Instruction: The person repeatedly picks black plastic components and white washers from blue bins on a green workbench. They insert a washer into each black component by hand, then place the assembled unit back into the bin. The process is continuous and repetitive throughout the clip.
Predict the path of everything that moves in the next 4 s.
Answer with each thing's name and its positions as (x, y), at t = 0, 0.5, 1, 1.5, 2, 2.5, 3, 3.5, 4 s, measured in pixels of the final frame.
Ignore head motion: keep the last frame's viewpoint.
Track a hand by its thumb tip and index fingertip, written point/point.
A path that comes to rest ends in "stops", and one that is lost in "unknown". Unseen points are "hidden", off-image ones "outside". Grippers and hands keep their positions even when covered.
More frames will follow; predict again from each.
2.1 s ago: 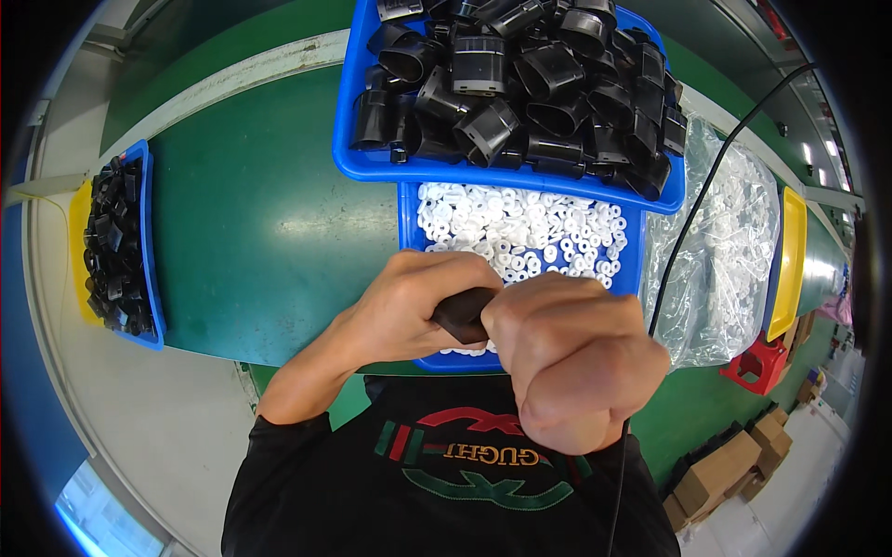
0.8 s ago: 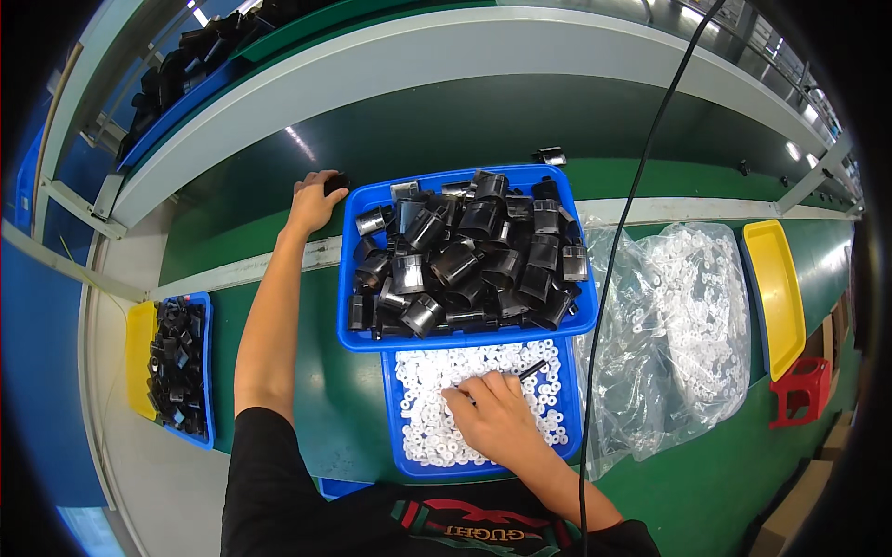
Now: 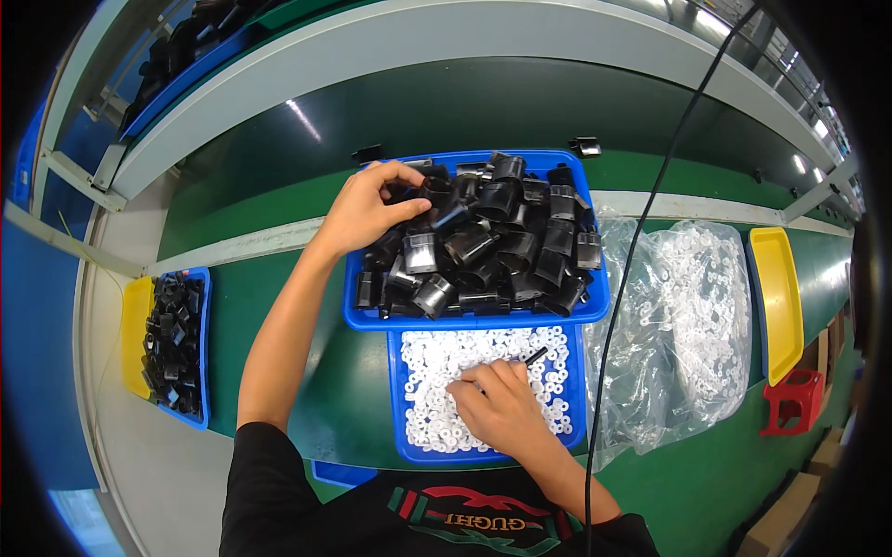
black plastic housing: (408, 194) (388, 249) (358, 223) (346, 215) (328, 212) (360, 187) (411, 209) (416, 321) (419, 386)
thin black rod tool: (534, 356) (535, 356) (539, 354) (539, 355) (539, 354) (540, 354) (543, 355) (543, 354) (524, 415)
left hand: (420, 206)/(418, 186) (388, 269)/(379, 230) (357, 240)/(346, 210) (344, 229)/(336, 207) (317, 226)/(325, 202) (353, 203)/(347, 174) (403, 228)/(398, 192) (429, 346)/(397, 300) (461, 398)/(410, 361)
right hand: (464, 398)/(457, 392) (465, 398)/(457, 391) (467, 395)/(461, 390) (467, 396)/(462, 390) (468, 395)/(463, 389) (468, 396)/(463, 390) (469, 395)/(465, 390) (477, 393)/(465, 383) (480, 415)/(480, 396)

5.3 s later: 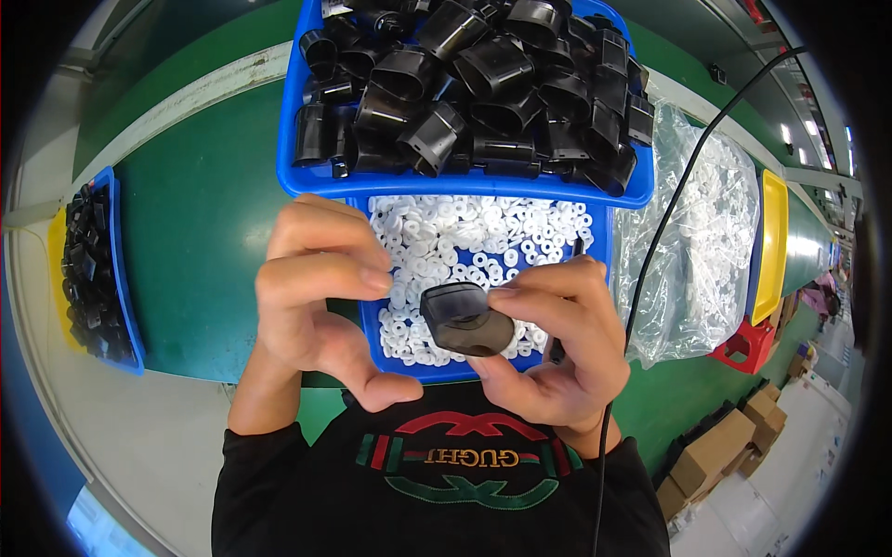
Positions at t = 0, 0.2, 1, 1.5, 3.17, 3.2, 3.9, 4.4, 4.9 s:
black plastic housing: (466, 319) (455, 314) (438, 303) (459, 304) (465, 324) (465, 324) (432, 322) (316, 307) outside
thin black rod tool: (566, 299) (579, 253) (478, 357) (440, 334) (429, 359) (429, 360) (520, 338) (556, 327) (563, 257)
white plastic washer: hidden hidden (435, 297) hidden hidden hidden hidden (311, 296) hidden
left hand: (432, 415)/(369, 275) (451, 370)/(425, 262) (443, 339)/(460, 298) (449, 340)/(479, 297) (442, 371)/(477, 321) (442, 373)/(478, 322) (437, 352)/(453, 312) (351, 409)/(342, 281) outside
right hand: (474, 350)/(493, 293) (468, 345)/(478, 292) (789, 429)/(665, 472) (654, 382)/(557, 401) (672, 442)/(561, 437) (671, 449)/(562, 441) (585, 418)/(526, 402) (520, 309)/(550, 315) (468, 271)/(479, 258)

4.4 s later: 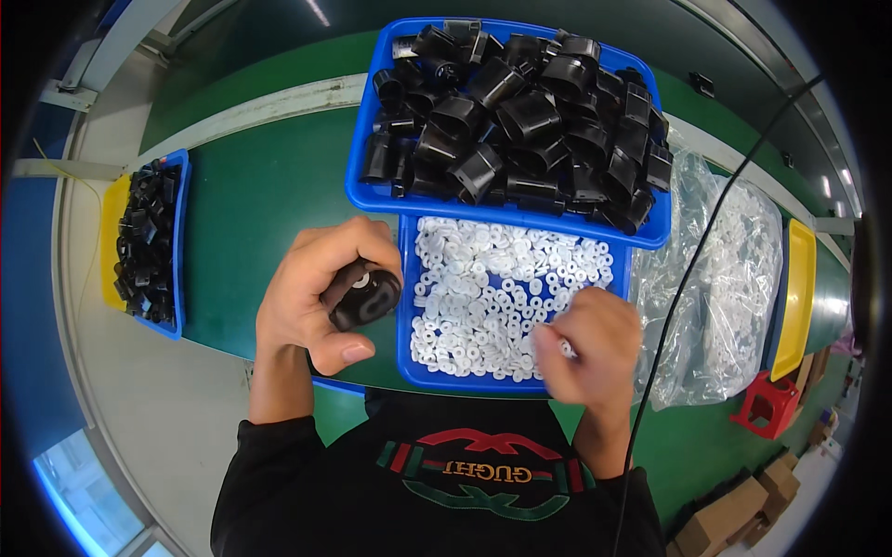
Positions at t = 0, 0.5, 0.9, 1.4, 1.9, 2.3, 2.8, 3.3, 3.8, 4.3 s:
black plastic housing: (362, 294) outside outside stops
black plastic housing: (454, 116) (454, 116) (454, 116) (454, 116) (454, 116) (454, 116) (461, 115) (435, 142) (444, 292) (444, 314)
thin black rod tool: (567, 348) (588, 294) (589, 293) (602, 293) (597, 289) (587, 282) (585, 280) (596, 281) (602, 359) (527, 332)
white plastic washer: hidden hidden hidden hidden hidden hidden hidden hidden (542, 297) (444, 308)
left hand: (374, 376)/(388, 276) (347, 29)/(329, 9) (379, 19)/outside outside outside (370, 146)/(374, 109) (467, 131)/(445, 96) (430, 170)/(436, 103) (490, 349)/(495, 253) (497, 344)/(481, 235)
right hand: (537, 328)/(563, 336) (499, 297)/(510, 286) (490, 303)/(507, 296) (507, 298)/(520, 295) (507, 298)/(519, 295) (499, 319)/(503, 307) (504, 302)/(507, 290) (516, 303)/(517, 288) (552, 304)/(558, 291) (438, 378)/(425, 339)

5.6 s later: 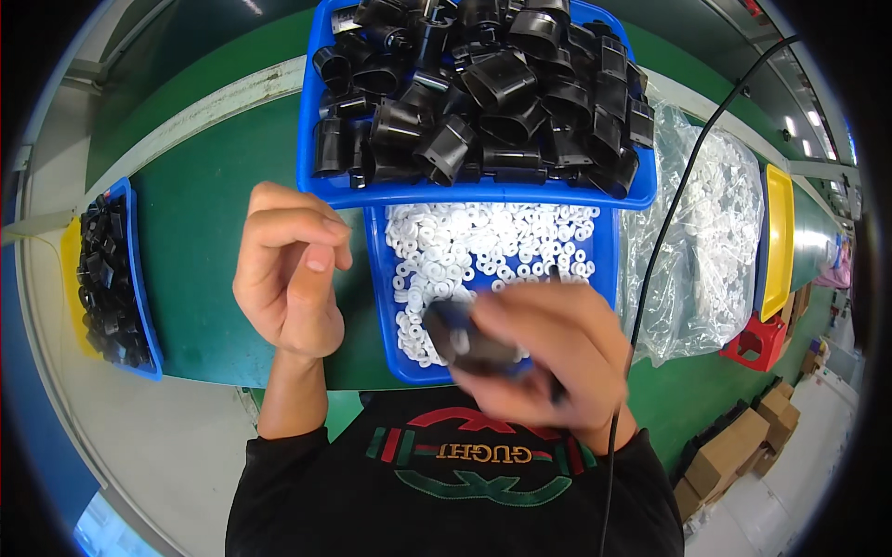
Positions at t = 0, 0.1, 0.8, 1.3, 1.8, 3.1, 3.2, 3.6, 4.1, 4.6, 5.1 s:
black plastic housing: (467, 338) (450, 327) (445, 333) (448, 308) (457, 313) (434, 303) (436, 306) (432, 319) (433, 308) (339, 293) (264, 3)
thin black rod tool: (557, 383) (531, 369) (526, 377) (533, 357) (464, 311) (443, 308) (436, 314) (433, 328) (489, 316) (543, 303) (557, 241)
white plastic washer: (460, 341) (443, 325) hidden hidden (470, 311) (444, 302) (446, 304) (447, 316) hidden hidden hidden
left hand: (319, 242)/(335, 234) (324, 251)/(337, 241) (440, 356)/(496, 247) (465, 315)/(480, 294) (478, 336)/(484, 294) (459, 323)/(457, 286) (462, 325)/(461, 288) (464, 338)/(469, 298) (471, 325)/(460, 289) (372, 287)/(359, 281) (283, 1)/(256, 5)
right hand: (468, 353)/(480, 307) (457, 341)/(454, 291) (463, 348)/(453, 300) (628, 414)/(641, 438) (523, 369)/(537, 411) (737, 324)/(583, 393) (702, 333)/(571, 389) (665, 344)/(550, 383) (663, 353)/(538, 386) (625, 495)/(608, 425) (468, 265)/(466, 240)

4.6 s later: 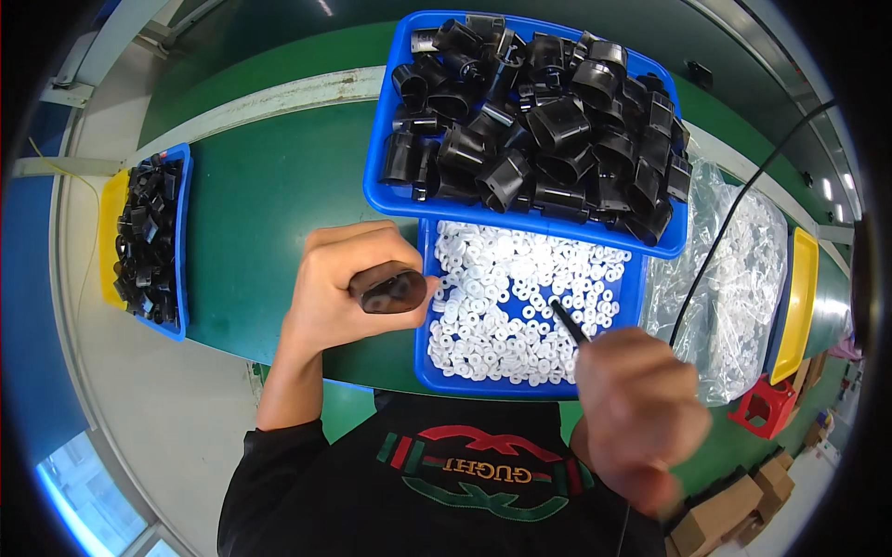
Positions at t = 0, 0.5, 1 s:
black plastic housing: (387, 288) (344, 11) outside
thin black rod tool: (569, 323) (589, 277) (579, 275)
left hand: (414, 290)/(405, 282) (363, 9)/(336, 7) (400, 6)/outside
right hand: (616, 503)/(609, 443) (504, 286)/(505, 262) (501, 282)/(499, 264)

